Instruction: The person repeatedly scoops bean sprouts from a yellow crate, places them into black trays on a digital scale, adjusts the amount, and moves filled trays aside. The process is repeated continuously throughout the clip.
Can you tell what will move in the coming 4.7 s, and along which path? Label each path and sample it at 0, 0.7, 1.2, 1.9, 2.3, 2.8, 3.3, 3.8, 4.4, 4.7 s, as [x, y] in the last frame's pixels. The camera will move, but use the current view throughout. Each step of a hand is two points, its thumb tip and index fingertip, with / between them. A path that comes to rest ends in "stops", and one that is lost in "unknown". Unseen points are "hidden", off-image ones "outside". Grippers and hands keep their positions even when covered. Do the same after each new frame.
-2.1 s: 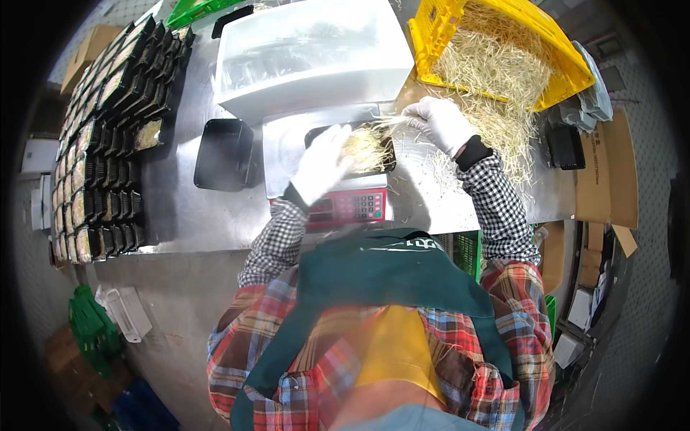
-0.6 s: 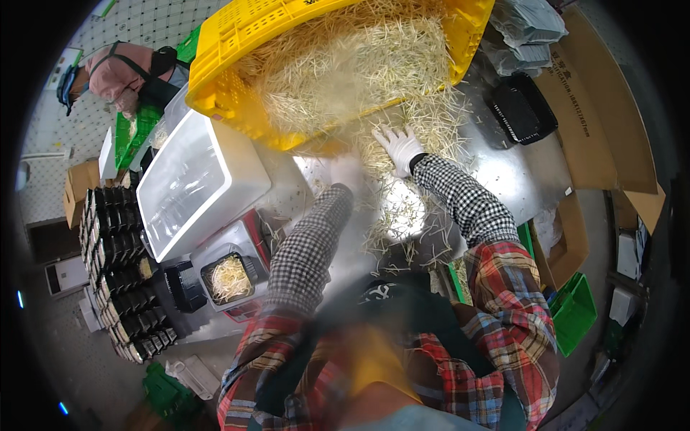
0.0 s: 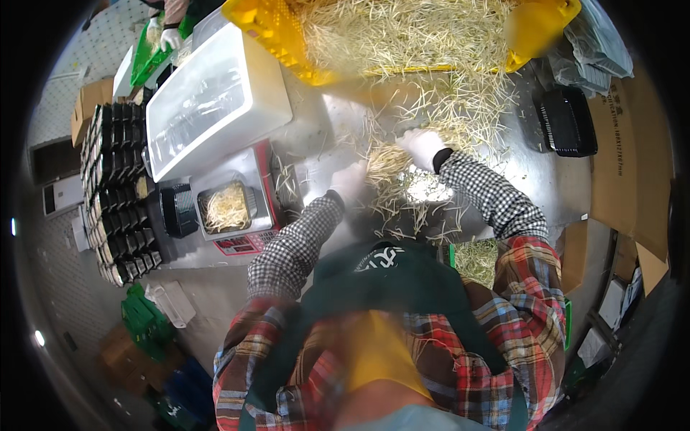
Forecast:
black plastic tray: [225, 208] [225, 208] [225, 208] [225, 208] [225, 208] [225, 208] [237, 196] [215, 211] [235, 200] [236, 198]
bunch of bean sprouts: [386, 162] [371, 164] [400, 134] [397, 157] [352, 166] [345, 159] [344, 143] [233, 200] [239, 199] [243, 194]
left hand: [361, 178]/[360, 168] [367, 186]/[348, 152] [355, 200]/[356, 165] [356, 181]/[360, 165] [330, 206]/[323, 183] [313, 233]/[313, 231] [235, 194]/[231, 179] [203, 208]/[191, 188] [234, 202]/[221, 180] [239, 208]/[220, 179]
right hand: [415, 153]/[406, 145] [395, 175]/[373, 133] [412, 140]/[407, 117] [415, 143]/[416, 134] [365, 182]/[351, 136] [362, 173]/[345, 135] [359, 162]/[352, 132] [247, 205]/[222, 180] [244, 205]/[232, 194] [272, 178]/[269, 171]

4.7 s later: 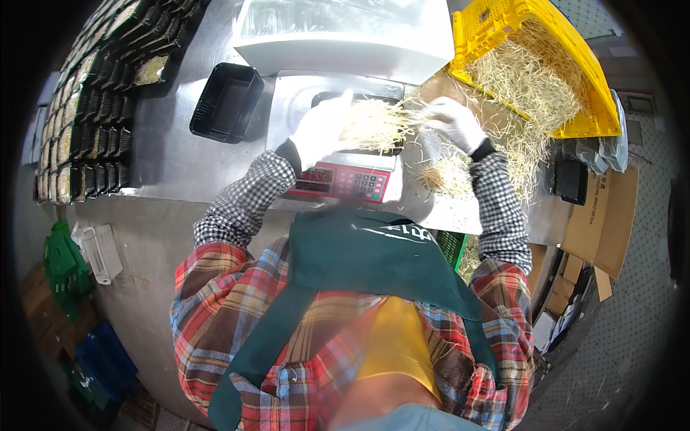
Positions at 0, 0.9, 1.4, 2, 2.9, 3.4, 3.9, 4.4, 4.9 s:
bunch of bean sprouts: [372, 123] [371, 122] [369, 124] [360, 122] [373, 124] [373, 124] [372, 124] [365, 122] [358, 120]
left hand: [351, 136]/[353, 92] [371, 125]/[376, 108] [361, 135]/[370, 104] [334, 145]/[336, 97] [374, 130]/[377, 113] [370, 147]/[374, 104] [371, 144]/[371, 100] [359, 112]/[362, 95] [322, 121]/[323, 82]
right hand: [425, 126]/[422, 118] [386, 133]/[391, 88] [462, 142]/[459, 122] [397, 136]/[401, 101] [434, 143]/[441, 119] [438, 144]/[440, 125] [450, 141]/[450, 131] [365, 111]/[368, 105] [383, 142]/[399, 93]

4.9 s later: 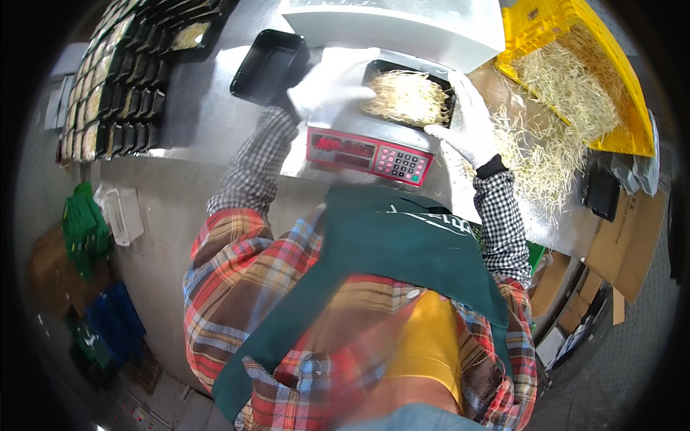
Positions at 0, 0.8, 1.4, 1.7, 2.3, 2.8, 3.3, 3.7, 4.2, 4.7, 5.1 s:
clear plastic lid: hidden hidden hidden hidden hidden hidden outside [384, 66] [382, 79] [409, 95] [404, 98]
bunch of bean sprouts: [408, 97] [408, 96] [421, 102] [418, 101] [411, 100] [406, 98] [406, 98] [406, 98] [406, 98] [419, 99] [413, 102]
left hand: [371, 93]/[375, 56] [407, 111]/[410, 73] [413, 102]/[415, 75] [413, 95]/[417, 80] [414, 92]/[411, 70] [393, 20]/[378, 16] outside [320, 34]/[326, 31] [341, 66]/[345, 44] [410, 81]/[412, 52] [407, 90]/[408, 62]
right hand: [430, 122]/[450, 76] [417, 108]/[411, 93] [440, 99]/[442, 80] [416, 90]/[415, 83] [420, 91]/[425, 75] [465, 101]/[470, 83] [480, 126]/[490, 109] [498, 75]/[464, 55] [423, 68]/[426, 48] [450, 77]/[451, 75] [440, 86]/[439, 87]

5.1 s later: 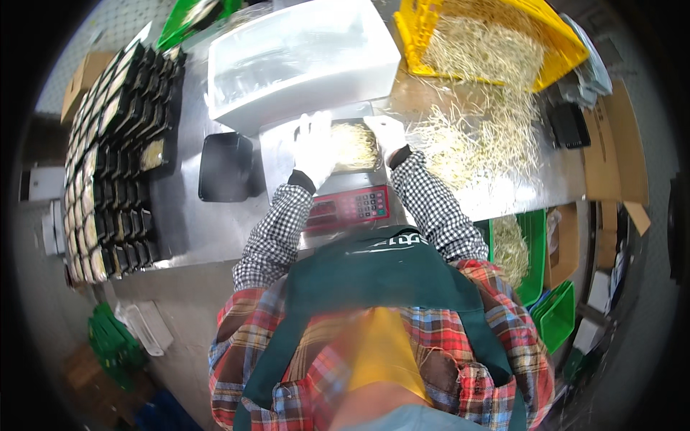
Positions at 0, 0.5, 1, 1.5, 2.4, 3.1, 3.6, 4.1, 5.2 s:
black plastic tray: [341, 148] [339, 151] [336, 146] [246, 153] [159, 149] [147, 148] stops
clear plastic lid: [341, 147] [339, 150] [336, 145] [245, 153] [157, 148] [145, 147] stops
bunch of bean sprouts: [348, 148] [347, 150] [336, 146] [245, 154] [158, 148] hidden hidden hidden hidden
bunch of bean sprouts: hidden hidden [447, 160] [447, 160] [447, 160] [447, 160] [440, 154] [440, 153] [429, 155]
left hand: [339, 139]/[329, 115] [333, 143]/[323, 116] [298, 131]/[302, 129] [228, 183]/[230, 178] [147, 162]/[162, 154] [272, 174]/[251, 144] [422, 169]/[424, 131] [424, 166]/[424, 152] [231, 177]/[224, 176]
right hand: [366, 121]/[367, 121] [371, 139]/[379, 140] [370, 134]/[375, 130] [290, 148]/[294, 117] [320, 181]/[320, 162] [422, 216]/[445, 198] [447, 175]/[443, 134] [451, 159]/[444, 142] [435, 162]/[432, 144]

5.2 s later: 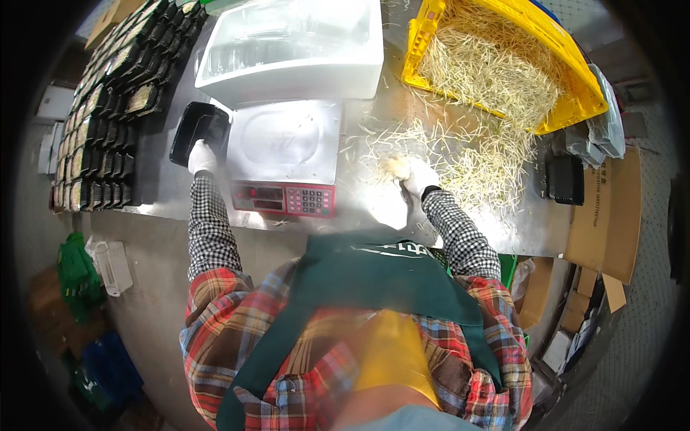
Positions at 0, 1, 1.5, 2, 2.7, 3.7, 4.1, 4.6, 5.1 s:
black plastic tray: [199, 135] [315, 140] [311, 141] [294, 138] stops
bunch of bean sprouts: [396, 167] [295, 133] [302, 140] stops
bunch of bean sprouts: hidden hidden hidden hidden hidden hidden hidden [443, 160] [434, 137]
left hand: [205, 145]/[200, 142] [288, 144]/[283, 118] [285, 152]/[276, 122] [234, 151]/[220, 128] [415, 117]/[404, 91] [502, 63]/[501, 48] [507, 83]/[519, 70] [411, 186]/[425, 136] [413, 136]/[412, 125]
right hand: [402, 175]/[405, 157] [317, 135]/[313, 112] [405, 167]/[408, 153] [355, 151]/[354, 135] [504, 181]/[512, 172] [527, 86]/[529, 76] [535, 104]/[542, 80] [460, 190]/[459, 148] [457, 144]/[449, 121]

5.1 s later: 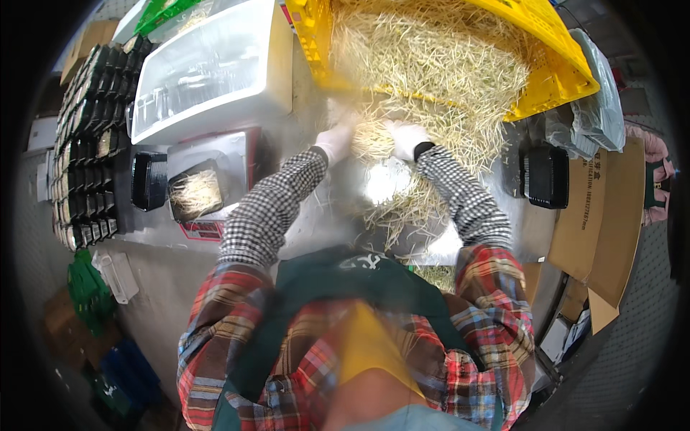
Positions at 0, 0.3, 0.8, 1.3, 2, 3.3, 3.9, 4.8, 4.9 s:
black plastic tray: [195, 191] [195, 191] [195, 191] [195, 191] [195, 191] [199, 187] [214, 179] [197, 189] [198, 191]
bunch of bean sprouts: [372, 140] [421, 148] [362, 152] [404, 119] [382, 155] [340, 130] [260, 140] [198, 190] [197, 191]
left hand: [349, 143]/[348, 130] [343, 195]/[350, 169] [346, 173]/[342, 135] [331, 173]/[351, 140] [340, 165]/[343, 151] [211, 192]/[192, 171] [192, 181]/[187, 158] [195, 207]/[181, 171] [176, 215]/[167, 176]
right hand: [398, 146]/[388, 119] [439, 157]/[434, 134] [385, 159]/[377, 124] [413, 134]/[417, 123] [407, 148]/[406, 138] [354, 155]/[357, 113] [277, 162]/[262, 117] [221, 197]/[191, 168] [220, 196]/[191, 161]

